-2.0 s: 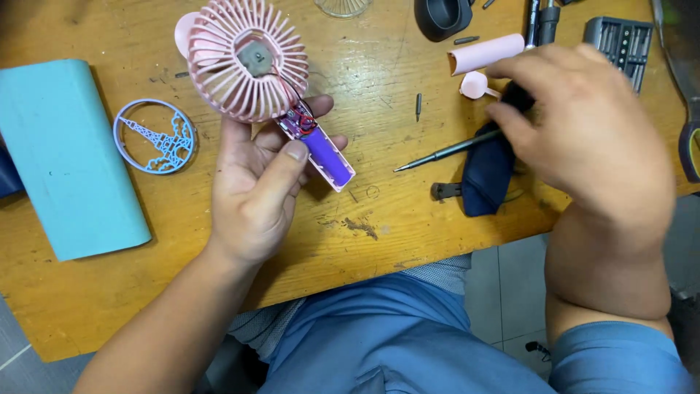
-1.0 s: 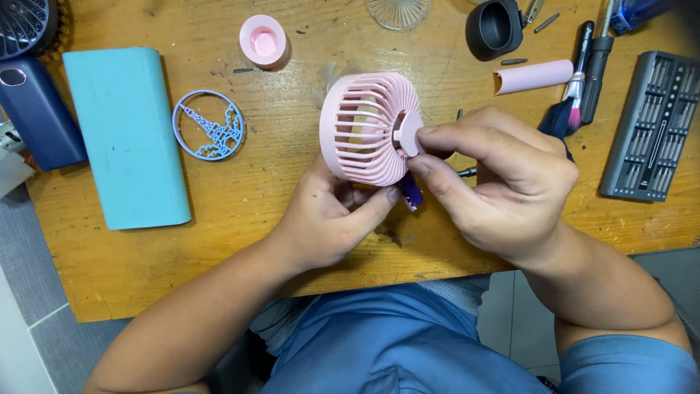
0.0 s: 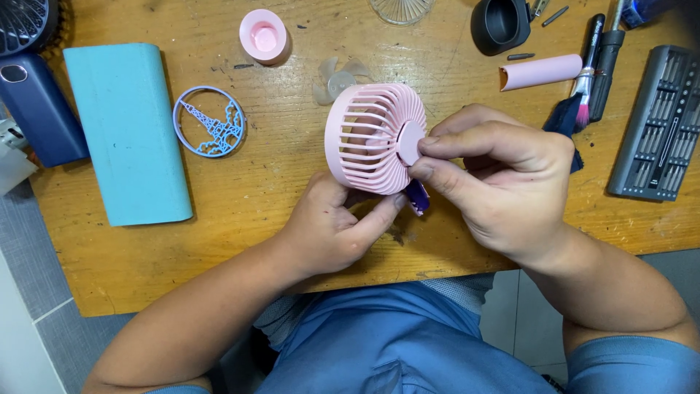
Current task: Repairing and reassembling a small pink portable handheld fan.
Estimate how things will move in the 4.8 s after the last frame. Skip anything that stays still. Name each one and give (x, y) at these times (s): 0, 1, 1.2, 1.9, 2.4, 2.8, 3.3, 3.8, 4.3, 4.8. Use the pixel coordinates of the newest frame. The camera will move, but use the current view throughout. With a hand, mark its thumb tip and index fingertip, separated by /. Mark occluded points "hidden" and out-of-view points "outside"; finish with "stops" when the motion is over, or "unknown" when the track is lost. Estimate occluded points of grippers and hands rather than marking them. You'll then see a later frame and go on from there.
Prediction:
pink handheld fan body: (377, 146) (378, 157) (375, 157) (379, 142) (391, 147) (396, 133) (392, 133) (390, 134) (387, 136) (385, 140)
small pink motor cover: (410, 142) (391, 131) (387, 131) (392, 115) (409, 131) (419, 117) (417, 116) (416, 118) (412, 118) (410, 126)
left hand: (394, 204)/(404, 179) (387, 200)/(390, 156) (384, 197)/(389, 161) (379, 190)/(378, 115) (372, 192)/(367, 107) (376, 161)/(364, 136) (370, 156)/(365, 136) (363, 157)/(362, 140) (360, 158)/(361, 142) (358, 162)/(353, 156)
right hand: (418, 174)/(425, 155) (418, 179)/(402, 141) (414, 179)/(399, 143) (401, 167)/(392, 130) (399, 180)/(409, 136) (392, 161)/(416, 115) (390, 161)/(415, 118) (388, 166)/(415, 120) (387, 166)/(412, 119) (381, 174)/(411, 129)

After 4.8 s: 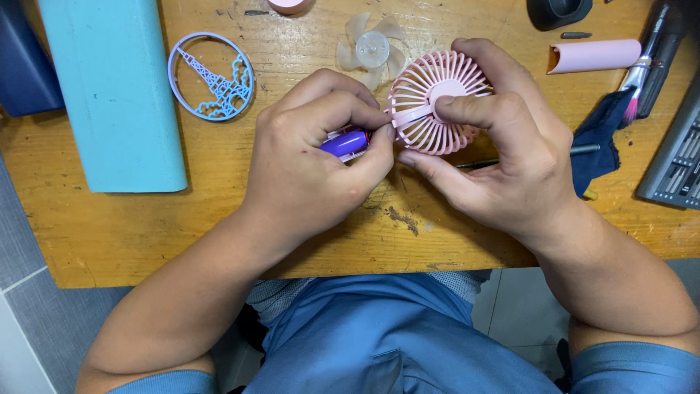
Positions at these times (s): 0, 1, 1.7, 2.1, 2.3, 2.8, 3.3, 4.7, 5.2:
pink handheld fan body: (418, 113) (415, 119) (414, 124) (411, 124) (413, 120) (418, 114) (368, 129) (363, 105) (392, 126)
small pink motor cover: (445, 100) (444, 105) (439, 109) (436, 109) (437, 104) (443, 101) (386, 103) (375, 65) (410, 89)
dark precision screwdriver: (481, 163) (481, 163) (481, 163) (481, 163) (481, 163) (481, 163) (481, 163) (527, 96) (508, 168)
left hand: (385, 136)/(382, 129) (381, 138)/(376, 134) (380, 142)/(379, 137) (380, 142)/(378, 138) (377, 140)/(377, 136) (396, 145)/(384, 97) (379, 121)/(393, 71) (347, 76)/(356, 28) (380, 121)/(401, 54)
right hand: (403, 152)/(449, 103) (402, 157)/(442, 114) (402, 162)/(436, 117) (405, 158)/(430, 116) (400, 162)/(433, 107) (403, 153)/(451, 97) (543, 131)/(560, 74) (502, 108)/(500, 86) (446, 159)/(462, 138)

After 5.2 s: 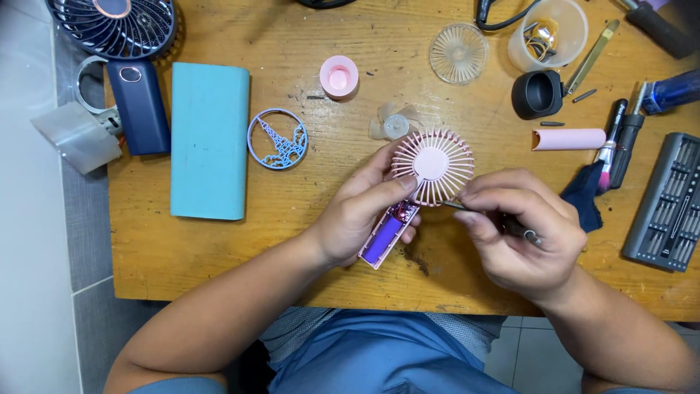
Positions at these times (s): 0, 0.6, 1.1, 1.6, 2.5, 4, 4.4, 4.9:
pink handheld fan body: (417, 189) (425, 186) (429, 186) (430, 188) (427, 183) (418, 181) (416, 176) (421, 171)
small pink motor cover: (431, 164) (434, 168) (438, 168) (440, 171) (448, 180) (429, 159) (429, 150) (433, 151)
dark precision screwdriver: (503, 222) (486, 229) (488, 232) (504, 238) (492, 273) (537, 200) (498, 188) (520, 220)
left hand: (409, 185)/(424, 139) (411, 194)/(427, 142) (417, 201)/(426, 139) (420, 206)/(422, 137) (424, 218)/(413, 134) (402, 188)/(413, 132) (403, 185)/(414, 135) (404, 209)/(402, 122)
right hand: (459, 216)/(470, 201) (447, 215)/(458, 199) (449, 216)/(460, 199) (453, 215)/(467, 201) (452, 235)/(469, 230) (519, 177)/(524, 175) (490, 188)/(495, 174) (469, 199)/(486, 154)

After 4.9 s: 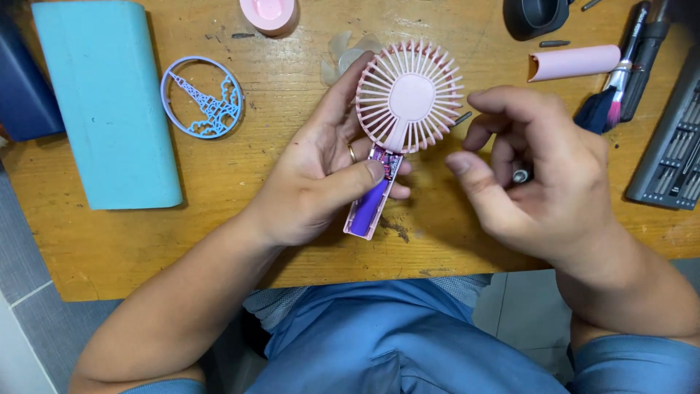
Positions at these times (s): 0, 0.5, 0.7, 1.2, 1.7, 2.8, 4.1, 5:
pink handheld fan body: (397, 126) (391, 119) (387, 112) (401, 99) (373, 76) (401, 99) (382, 96) (371, 112)
small pink motor cover: (411, 97) (401, 93) (394, 78) (419, 59) (396, 22) hidden hidden hidden
pink handle half shell: (574, 62) (574, 62) (574, 62) (554, 88) (507, 147) (427, 172) (421, 162) (434, 175)
dark precision screwdriver: (522, 174) (447, 155) (455, 151) (534, 144) stops
left hand: (379, 178)/(369, 60) (379, 165)/(353, 43) (372, 162)/(352, 46) (379, 151)/(354, 27) (368, 138)/(377, 70) (403, 174)/(409, 126) (401, 170)/(385, 123) (388, 177)/(391, 151)
right hand: (460, 156)/(481, 95) (469, 157)/(460, 134) (466, 153)/(455, 131) (565, 95)/(563, 68) (514, 159)/(500, 108) (425, 175)/(440, 134) (398, 194)/(418, 125) (414, 200)/(418, 154)

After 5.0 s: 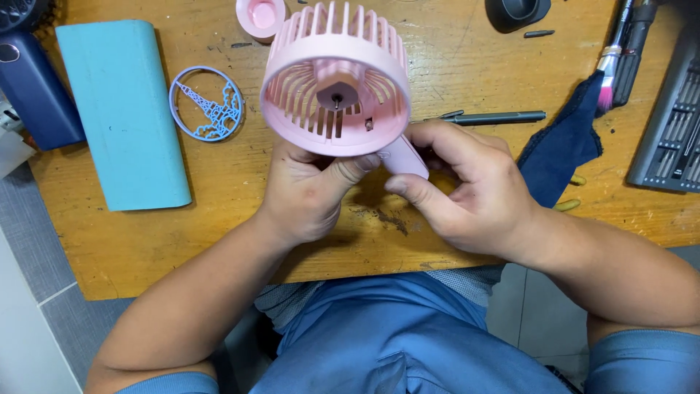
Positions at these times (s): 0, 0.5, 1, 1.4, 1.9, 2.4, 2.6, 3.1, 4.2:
pink handheld fan body: (350, 101) (345, 106) (339, 102) (393, 96) (433, 113) (413, 115) (406, 115) (421, 109) (459, 110)
small pink motor cover: hidden hidden (350, 56) (428, 94) (436, 153) (414, 153) (407, 151) (433, 146) hidden
pink handle half shell: (409, 155) (410, 159) (406, 146) (376, 164) hidden hidden hidden hidden (409, 181)
left hand: (370, 162)/(371, 137) (371, 164)/(372, 136) (382, 177)/(385, 119) (370, 158)/(393, 130) (391, 169)/(394, 137) (389, 170)/(386, 135) (388, 166)/(383, 145) (392, 166)/(380, 152) (411, 182)/(401, 146)
right hand: (395, 182)/(397, 138) (395, 178)/(401, 147) (392, 161)/(416, 131) (407, 175)/(401, 133) (412, 175)/(412, 123) (413, 167)/(407, 135) (404, 167)/(401, 135) (414, 163)/(404, 149) (431, 164)/(404, 135)

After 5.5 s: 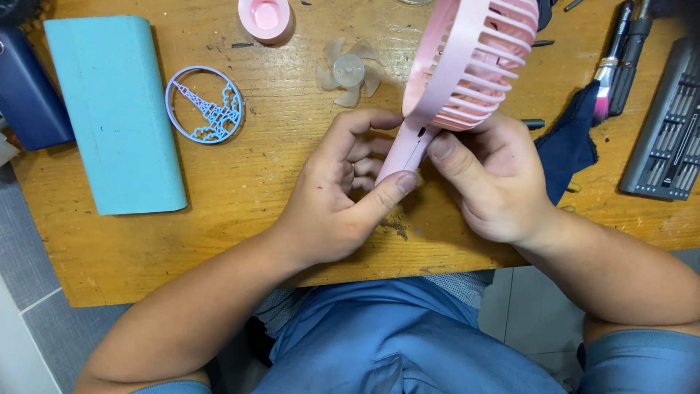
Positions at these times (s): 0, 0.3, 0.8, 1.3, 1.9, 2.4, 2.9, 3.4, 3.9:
pink handheld fan body: (451, 88) (433, 85) (438, 93) (426, 102) (426, 102) (412, 93) (369, 79) (398, 100) (418, 118)
pink handle half shell: (415, 159) (405, 151) hidden hidden hidden (390, 167) (380, 141) (392, 168) (395, 180)
left hand: (408, 188)/(396, 120) (409, 180)/(402, 133) (406, 184)/(397, 143) (394, 170)/(407, 162) (392, 167)/(412, 153) (373, 154)/(403, 139) (361, 131)/(376, 101) (392, 158)/(399, 144) (395, 173)/(413, 161)
right hand: (441, 147)/(423, 118) (419, 158)/(406, 118) (416, 162)/(400, 123) (415, 175)/(403, 140) (409, 175)/(398, 149) (402, 165)/(388, 134) (384, 195)/(400, 162) (395, 195)/(390, 202) (383, 203)/(396, 212)

